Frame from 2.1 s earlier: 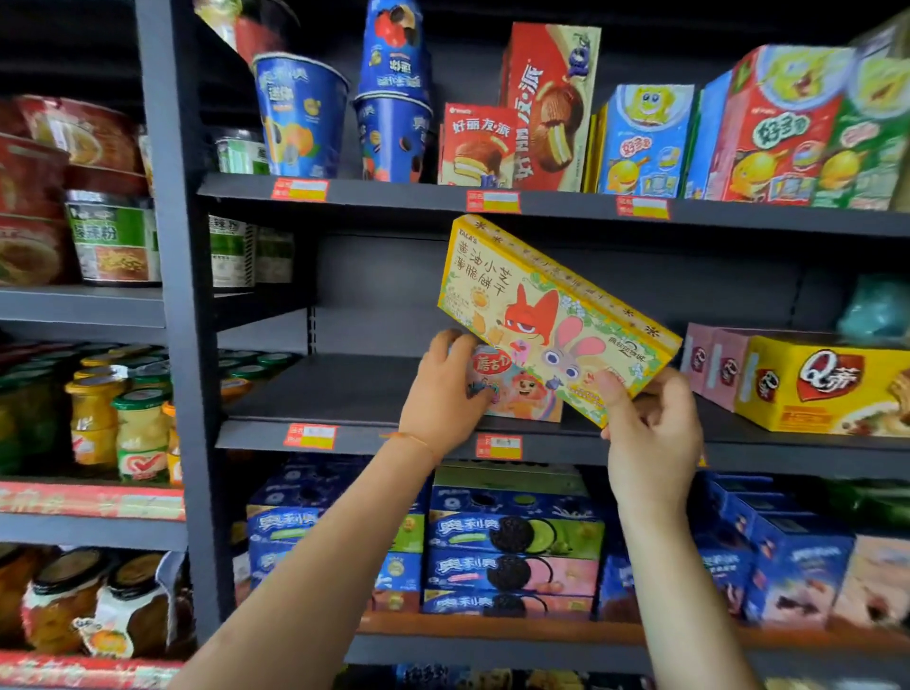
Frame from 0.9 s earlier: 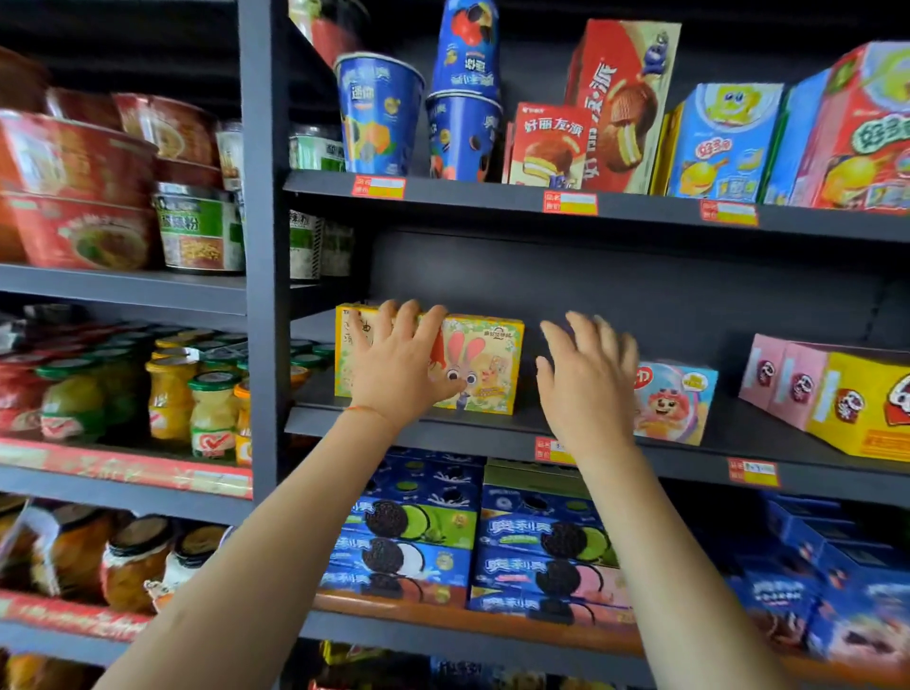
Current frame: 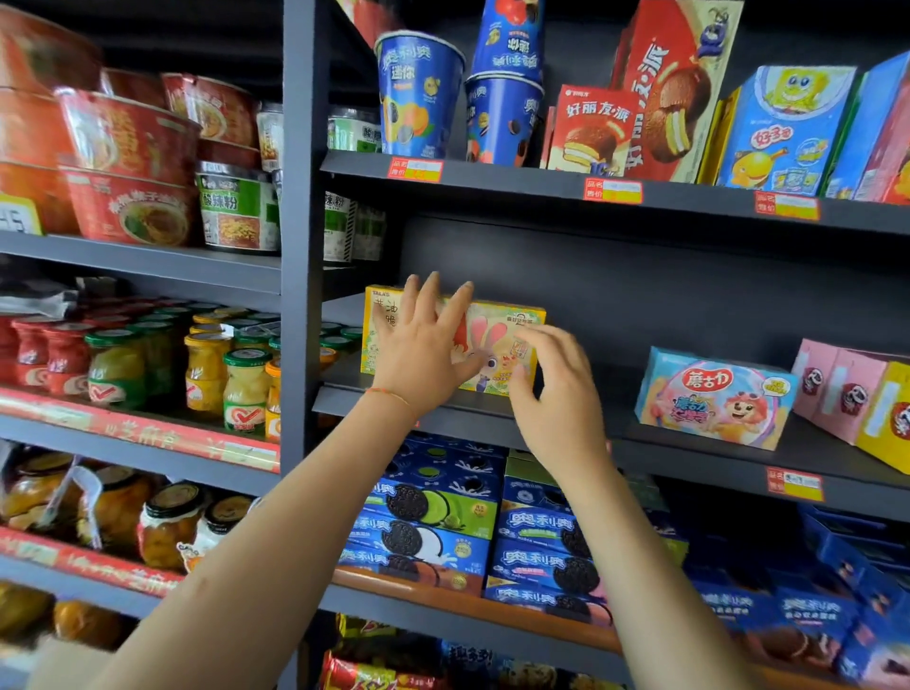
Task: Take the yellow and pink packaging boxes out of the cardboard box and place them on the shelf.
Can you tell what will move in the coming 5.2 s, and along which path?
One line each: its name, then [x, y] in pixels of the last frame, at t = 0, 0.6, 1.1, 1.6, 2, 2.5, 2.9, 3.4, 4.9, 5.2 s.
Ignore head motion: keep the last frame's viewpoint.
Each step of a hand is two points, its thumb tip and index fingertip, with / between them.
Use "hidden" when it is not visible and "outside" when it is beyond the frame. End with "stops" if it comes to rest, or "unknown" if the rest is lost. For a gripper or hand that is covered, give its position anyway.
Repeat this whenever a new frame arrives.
yellow fox-and-rabbit biscuit box: hidden outside outside outside outside outside [451, 689] [494, 391] [453, 353] [453, 353]
left hand: [488, 346]/[465, 285] outside outside outside outside outside [380, 614]/[383, 616] [404, 407]/[389, 378] [374, 485]/[373, 460] outside
right hand: [521, 361]/[517, 333] outside outside outside outside outside [455, 629]/[461, 603] [492, 370]/[513, 326] [406, 437]/[418, 415] outside

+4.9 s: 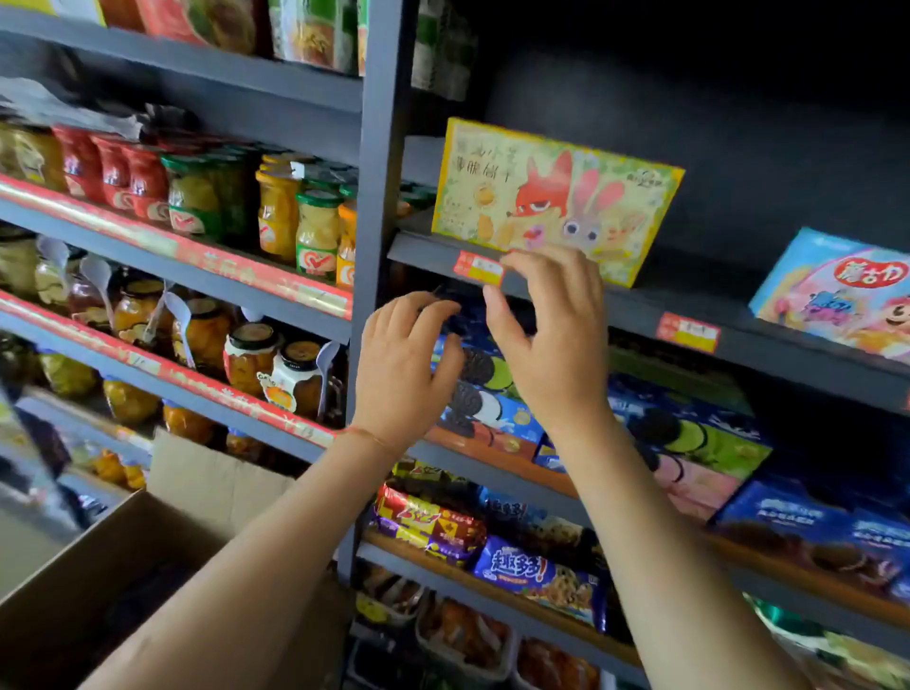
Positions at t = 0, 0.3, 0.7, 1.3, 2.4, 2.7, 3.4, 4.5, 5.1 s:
small brown Q cake box: hidden hidden hidden outside [358, 581] [602, 650] outside outside outside
left hand: [451, 334]/[450, 311] [293, 554]/[297, 563] [156, 636]/[155, 651] [151, 660]/[152, 671] [339, 559]/[359, 570] [523, 563]/[541, 617] outside outside outside
right hand: [496, 283]/[509, 264] [345, 524]/[348, 537] [218, 593]/[215, 602] outside [391, 613]/[405, 534] [608, 628]/[614, 636] outside outside outside

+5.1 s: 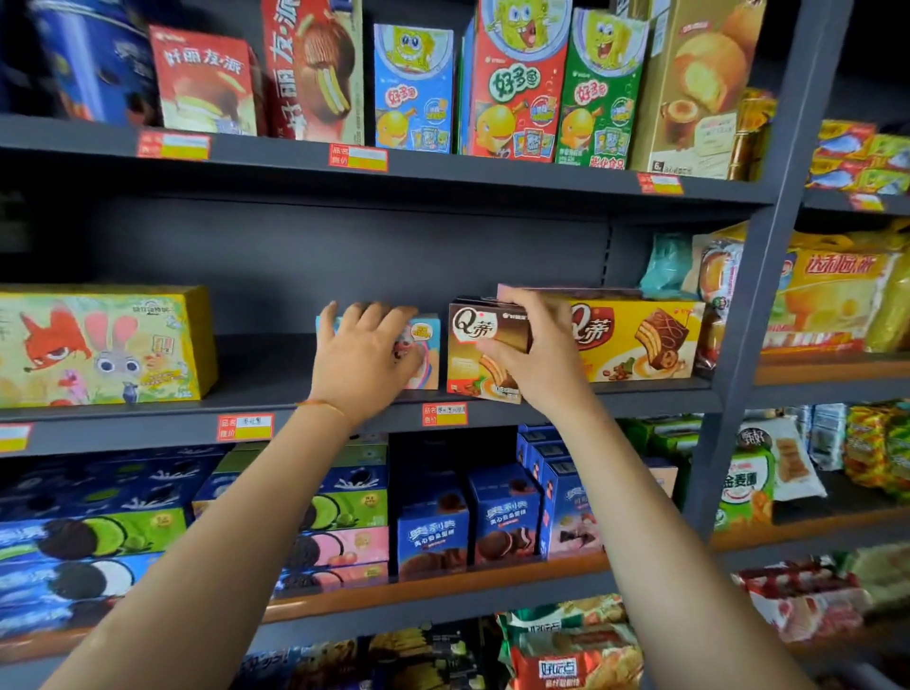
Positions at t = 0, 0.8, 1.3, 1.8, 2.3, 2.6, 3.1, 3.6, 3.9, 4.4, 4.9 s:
small brown Q cake box: [488, 350] [493, 339] [452, 343] stops
small yellow Q cake box: outside outside outside outside outside outside outside outside outside [192, 477] [520, 352]
left hand: [414, 347]/[406, 312] [413, 342]/[402, 303] [190, 628]/[183, 652] outside outside outside outside outside outside [187, 504]/[181, 451] [432, 406]/[425, 382]
right hand: [480, 343]/[496, 297] [461, 339]/[493, 291] [248, 610]/[246, 627] outside outside outside outside outside outside [190, 543]/[284, 449] [485, 374]/[561, 340]

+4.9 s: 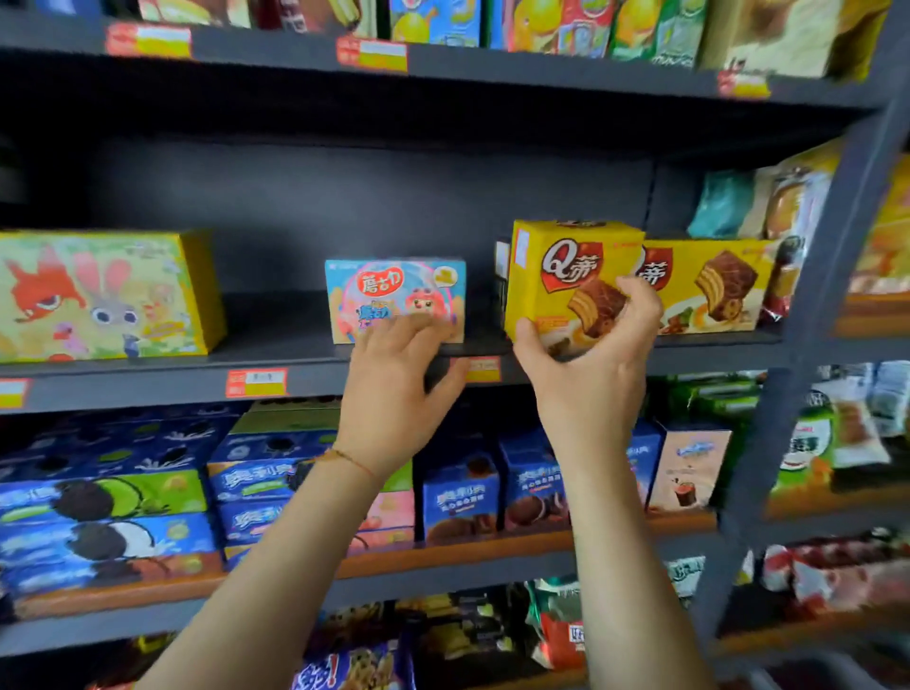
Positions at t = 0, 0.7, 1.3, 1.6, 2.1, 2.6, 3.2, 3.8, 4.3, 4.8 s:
small yellow Q cake box: [572, 287] [535, 290] hidden hidden hidden hidden hidden [542, 289] stops
pink mushroom biscuit box: outside outside outside outside outside outside outside [159, 401] [381, 311] [366, 306]
left hand: [460, 360]/[451, 334] [419, 368]/[430, 354] outside outside outside outside outside [86, 426]/[29, 352] [354, 314]/[329, 271] [352, 325]/[304, 237]
right hand: [523, 322]/[613, 281] [492, 323]/[532, 297] outside outside outside outside outside [187, 431]/[252, 329] [406, 318]/[435, 253] [390, 303]/[404, 250]

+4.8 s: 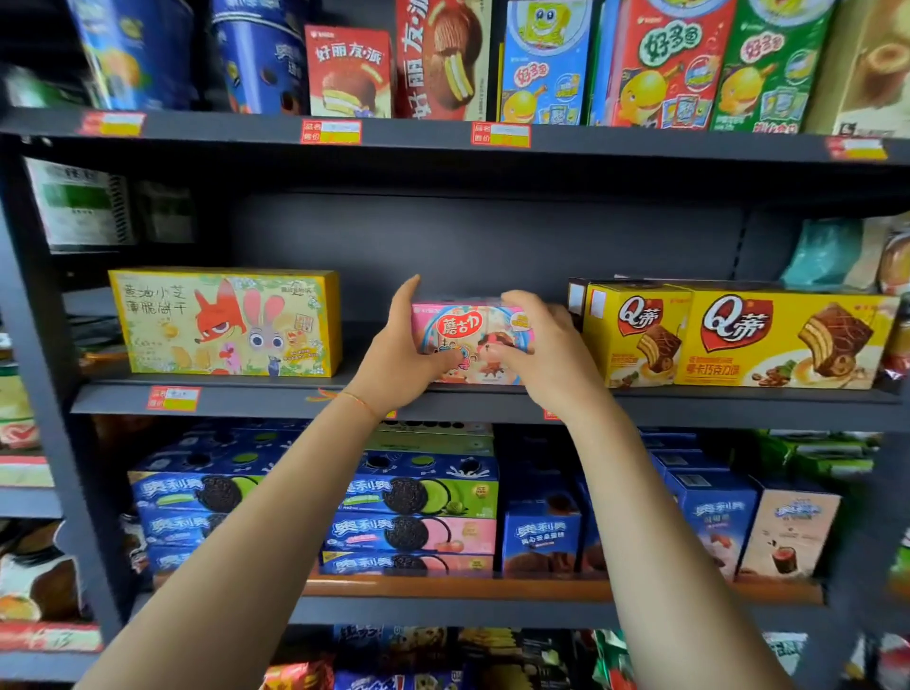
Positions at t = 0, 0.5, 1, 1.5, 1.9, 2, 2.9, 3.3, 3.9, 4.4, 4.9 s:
pink mushroom biscuit box: [472, 343] [436, 337] hidden hidden hidden hidden hidden hidden [429, 335] stops
pink and blue Oreo wafer roll box: outside outside outside outside outside outside outside outside outside [543, 623] [717, 588]
left hand: [456, 359]/[420, 280] [413, 358]/[364, 282] outside outside outside outside outside outside [402, 669]/outside [523, 620]/[516, 579] [734, 586]/[701, 546]
right hand: [492, 341]/[506, 294] [446, 343]/[485, 288] outside outside outside outside outside outside [484, 663]/outside [552, 615]/[571, 570] [727, 580]/[749, 544]

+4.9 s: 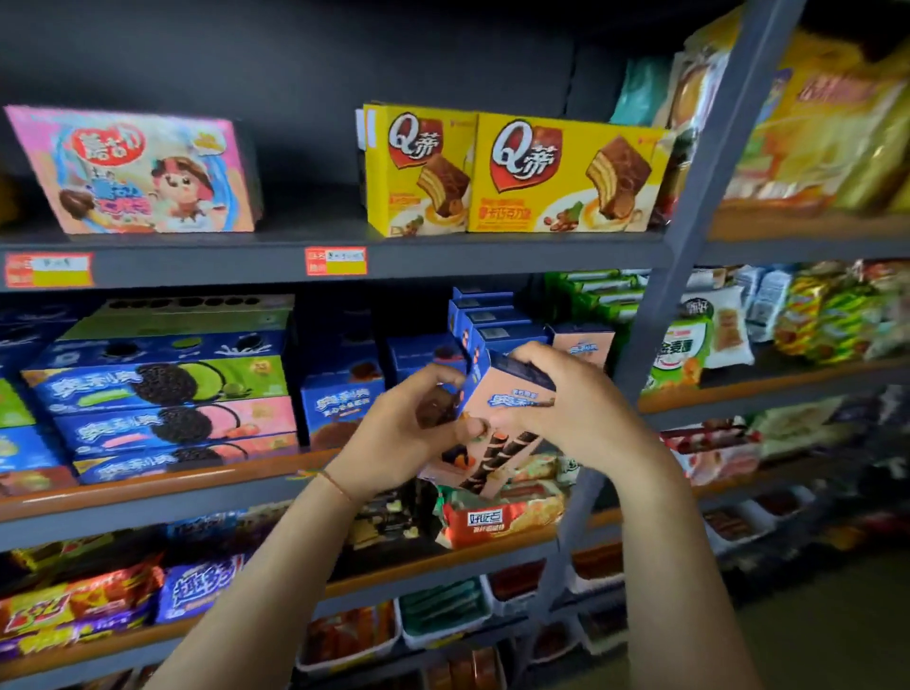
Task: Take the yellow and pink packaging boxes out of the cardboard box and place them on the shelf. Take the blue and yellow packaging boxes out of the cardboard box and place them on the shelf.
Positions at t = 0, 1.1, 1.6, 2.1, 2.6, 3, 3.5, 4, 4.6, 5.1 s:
pink and blue Oreo wafer roll box: [491, 424] [638, 358] [585, 368] [571, 368] [562, 361] [590, 353] [540, 373] hidden hidden hidden
pale pink Oreo box with drink picture: [583, 350] [541, 347] hidden hidden hidden hidden hidden hidden hidden hidden
left hand: [488, 419]/[471, 389] [554, 325]/[559, 318] [559, 283]/[565, 313] [527, 304]/[517, 288] [517, 321]/[499, 303] [517, 312]/[501, 300] [225, 579]/[236, 584] outside outside outside
right hand: [490, 415]/[513, 381] [615, 359]/[621, 327] [572, 366]/[572, 330] [558, 365]/[553, 301] [567, 343]/[540, 289] [555, 351]/[571, 285] [275, 540]/[273, 535] outside outside outside

